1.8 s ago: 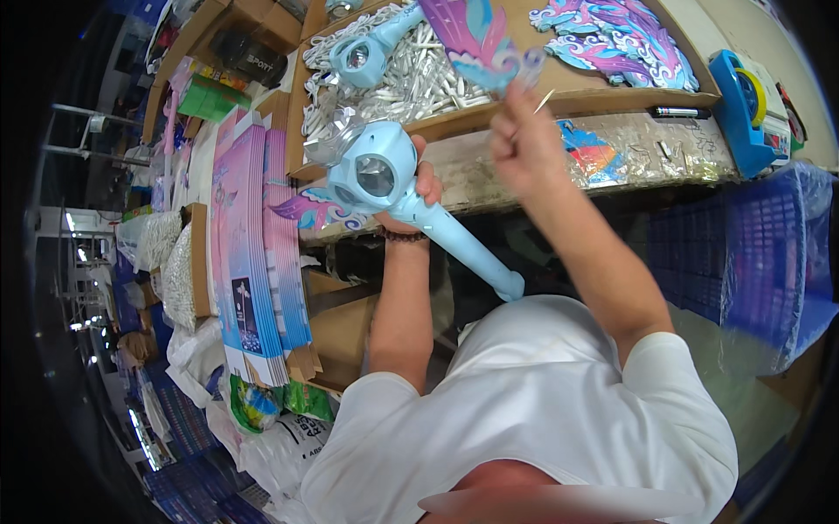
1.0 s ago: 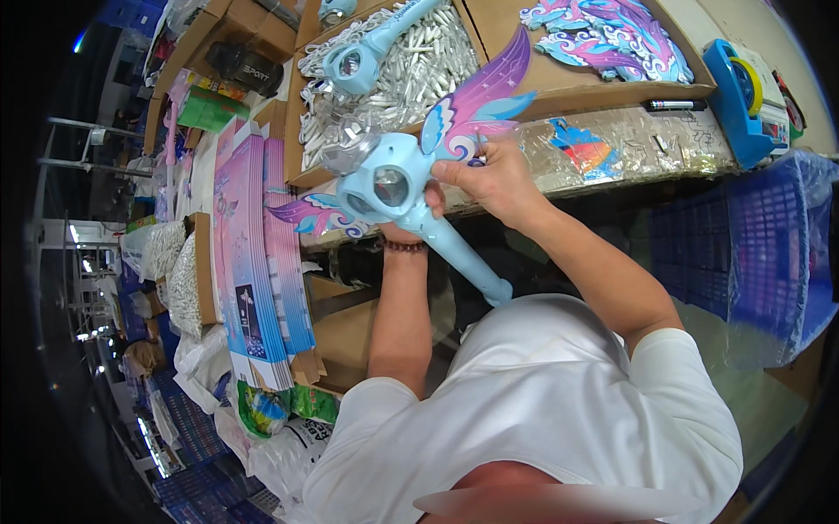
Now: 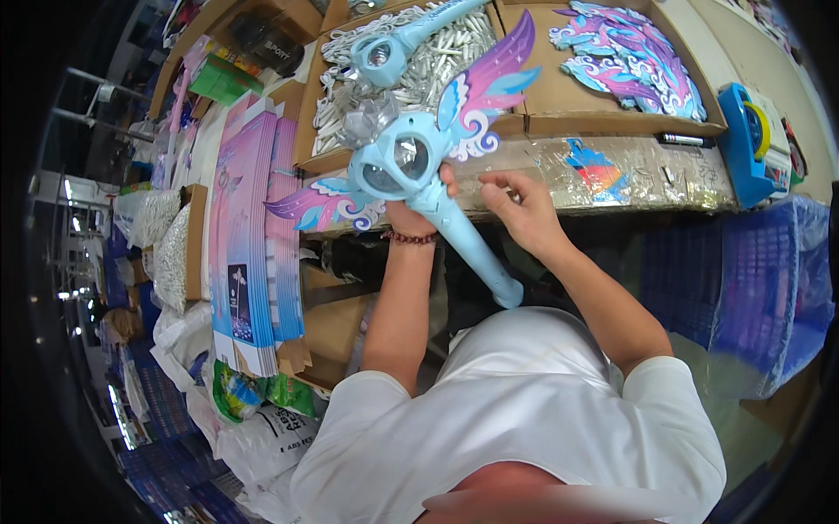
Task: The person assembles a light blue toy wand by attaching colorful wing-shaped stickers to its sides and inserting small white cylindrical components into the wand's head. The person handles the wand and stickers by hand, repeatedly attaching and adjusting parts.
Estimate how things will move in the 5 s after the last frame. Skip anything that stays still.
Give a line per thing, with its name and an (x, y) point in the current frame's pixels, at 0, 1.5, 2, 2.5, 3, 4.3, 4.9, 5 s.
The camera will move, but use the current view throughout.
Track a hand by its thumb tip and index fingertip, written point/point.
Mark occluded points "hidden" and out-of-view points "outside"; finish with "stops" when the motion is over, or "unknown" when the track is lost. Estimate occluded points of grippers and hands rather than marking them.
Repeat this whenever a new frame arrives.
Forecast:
light blue toy wand: (433, 200) (433, 202) (446, 205) (443, 205) (447, 204) (453, 204) stops
pink and blue wing piece: (484, 89) (461, 92) (471, 92) (463, 95) (463, 98) (469, 97) (471, 87) (473, 87)
pink and blue wing piece: (321, 207) (319, 233) (332, 241) (327, 241) (334, 241) (341, 241) (360, 254) (358, 253)
thin metal pick tool: (503, 189) (458, 187) (460, 190) (460, 186) (462, 190) (470, 189) (477, 186) (478, 186)
left hand: (380, 170)/(418, 142) (385, 171)/(424, 146) (349, 183)/(426, 137) (347, 192)/(414, 137) (355, 181)/(422, 140) (359, 184)/(413, 143) (373, 181)/(413, 146) (376, 179)/(411, 148)
right hand: (481, 192)/(480, 180) (478, 202)/(468, 186) (494, 203)/(470, 185) (497, 208)/(478, 182) (487, 203)/(480, 189) (491, 198)/(484, 187) (498, 200)/(494, 187) (499, 201)/(494, 188)

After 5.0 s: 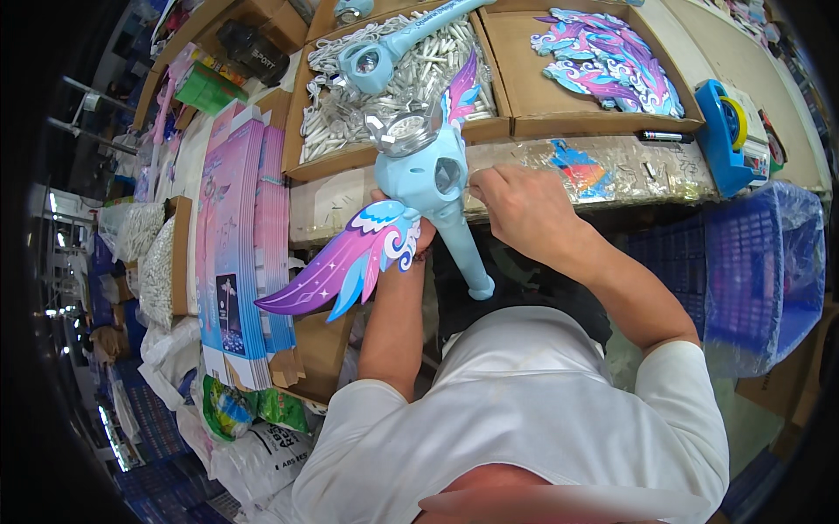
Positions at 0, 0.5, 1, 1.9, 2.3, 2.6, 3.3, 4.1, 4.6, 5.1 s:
light blue toy wand: (444, 210) (441, 207) (435, 203) (446, 202) (446, 206) (446, 212) (427, 191) (442, 182) stops
pink and blue wing piece: (460, 92) (455, 104) (459, 106) (475, 99) (470, 94) (465, 91) (466, 81) (517, 109) (507, 72) (532, 104)
pink and blue wing piece: (349, 259) (334, 247) (323, 233) (337, 235) (339, 251) (346, 263) (308, 212) (345, 223) (320, 185) (350, 215)
left hand: (367, 184)/(399, 153) (346, 187)/(398, 143) (352, 181)/(410, 140) (359, 177)/(420, 141) (356, 189)/(421, 140) (366, 194)/(410, 149) (375, 160)/(405, 126) (375, 162)/(416, 131) (385, 155)/(427, 121) (386, 159)/(434, 124)
right hand: (490, 201)/(486, 188) (476, 200)/(469, 183) (477, 197)/(480, 184) (485, 194)/(483, 180) (475, 199)/(489, 191) (476, 194)/(494, 192) (470, 209)/(453, 213) (458, 198)/(449, 203) stops

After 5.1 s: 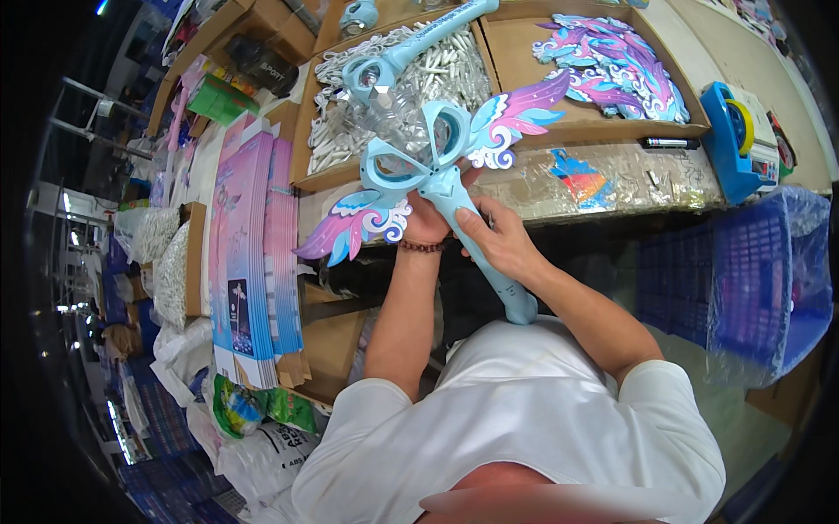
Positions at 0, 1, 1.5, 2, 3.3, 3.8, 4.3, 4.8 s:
light blue toy wand: (446, 191) (452, 192) (426, 207) (412, 210) (453, 211) (423, 207) (428, 210) (445, 196)
pink and blue wing piece: (513, 121) (547, 205) stops
pink and blue wing piece: (353, 227) (347, 221) (312, 218) (309, 219) (496, 221) (614, 97) (574, 91) (574, 91)
thin metal pick tool: hidden hidden hidden (503, 199) (488, 235) hidden hidden hidden
left hand: (387, 173)/(432, 138) (399, 160)/(447, 121) (370, 172)/(407, 128) (356, 180)/(387, 134) (456, 180)/(390, 148) (367, 176)/(392, 140) (335, 191)/(404, 131) (392, 192)/(425, 150)
right hand: (458, 213)/(456, 213) (466, 211)/(461, 213) (470, 214)/(464, 204) (478, 204)/(481, 194) (475, 207)/(469, 185) (575, 117)/(575, 120) (523, 162)/(517, 159) (455, 249)/(466, 221)

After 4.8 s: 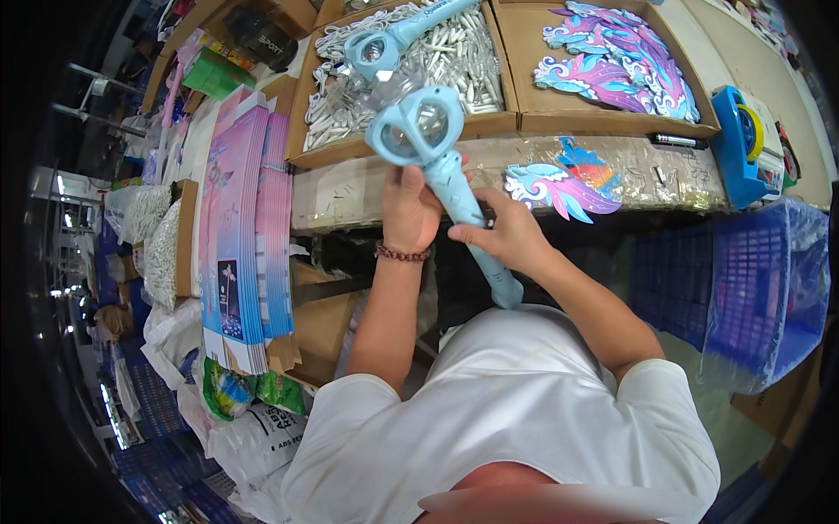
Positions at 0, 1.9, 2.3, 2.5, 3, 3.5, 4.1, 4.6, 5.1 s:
light blue toy wand: (447, 178) (442, 192) (455, 214) (459, 217) (452, 201) (448, 183) (447, 172) (455, 166) (451, 165)
left hand: (393, 172)/(428, 130) (403, 186)/(424, 136) (418, 197)/(426, 156) (423, 193)/(430, 157) (400, 172)/(416, 146) (351, 192)/(413, 131) (354, 171)/(419, 116) (367, 140)/(395, 120) (366, 174)/(447, 115)
right hand: (455, 234)/(467, 205) (437, 176)/(454, 134) (472, 191)/(471, 143) (479, 183)/(477, 147) (459, 230)/(459, 213) (453, 212)/(454, 206) (453, 196)/(449, 204) (461, 189)/(458, 201) (459, 186)/(452, 204)

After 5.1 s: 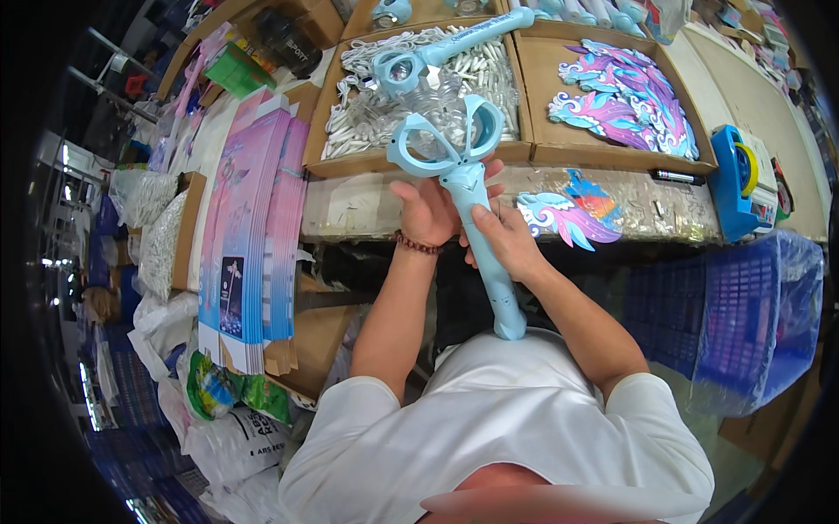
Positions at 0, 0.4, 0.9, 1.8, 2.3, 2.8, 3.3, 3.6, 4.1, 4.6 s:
light blue toy wand: (467, 187) (456, 186) (468, 185) (464, 187) (439, 192) (434, 192) (446, 196) (449, 196) (448, 196) (449, 203)
left hand: (389, 188)/(466, 140) (381, 178)/(457, 130) (396, 201)/(474, 153) (386, 198)/(470, 145) (357, 175)/(434, 119) (348, 177)/(415, 119) (368, 177)/(432, 132) (383, 177)/(434, 135) (383, 176)/(443, 141) (382, 178)/(442, 141)
right hand: (473, 207)/(463, 225) (467, 209)/(460, 228) (474, 207)/(467, 226) (473, 207)/(466, 228) (481, 212)/(483, 213) (475, 198)/(469, 173) (489, 199)/(481, 175) (488, 193)/(491, 184) (486, 191)/(496, 182) (488, 201)/(491, 191)

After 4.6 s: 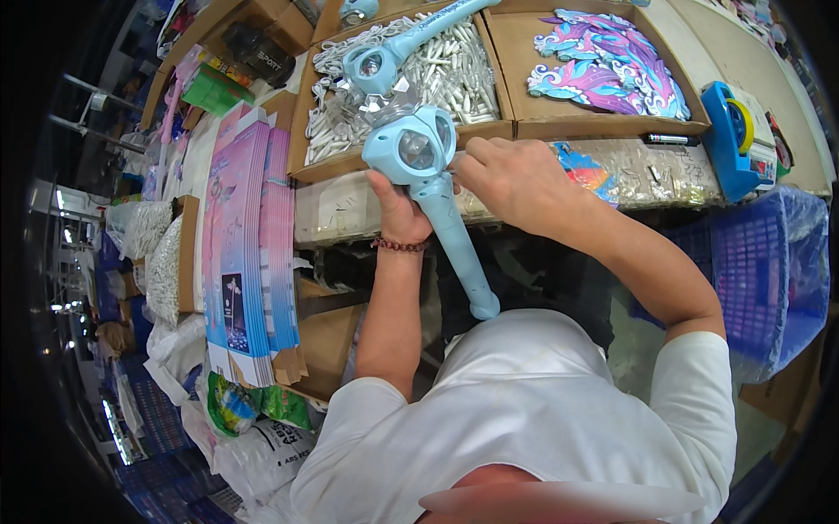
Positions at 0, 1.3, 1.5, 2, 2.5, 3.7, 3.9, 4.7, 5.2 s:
light blue toy wand: (434, 193) (436, 190) (436, 189) (439, 192) (428, 183) (447, 196) stops
thin metal pick tool: (451, 170) (455, 166) (453, 168) (455, 159) (457, 150) (470, 174) (463, 172) (470, 171) (470, 171)
left hand: (361, 177)/(420, 130) (373, 179)/(424, 135) (374, 171)/(423, 131) (378, 174)/(425, 132) (336, 177)/(409, 116) (388, 186)/(437, 133) (390, 183)/(440, 131) (399, 183)/(444, 137) (390, 178)/(443, 132)
right hand: (473, 186)/(473, 175) (466, 175)/(477, 168) (473, 176)/(480, 169) (470, 173)/(482, 167) (476, 168)/(473, 153) (473, 172)/(483, 172) (472, 181)/(484, 174) (477, 177)/(489, 189) (478, 179)/(492, 179)

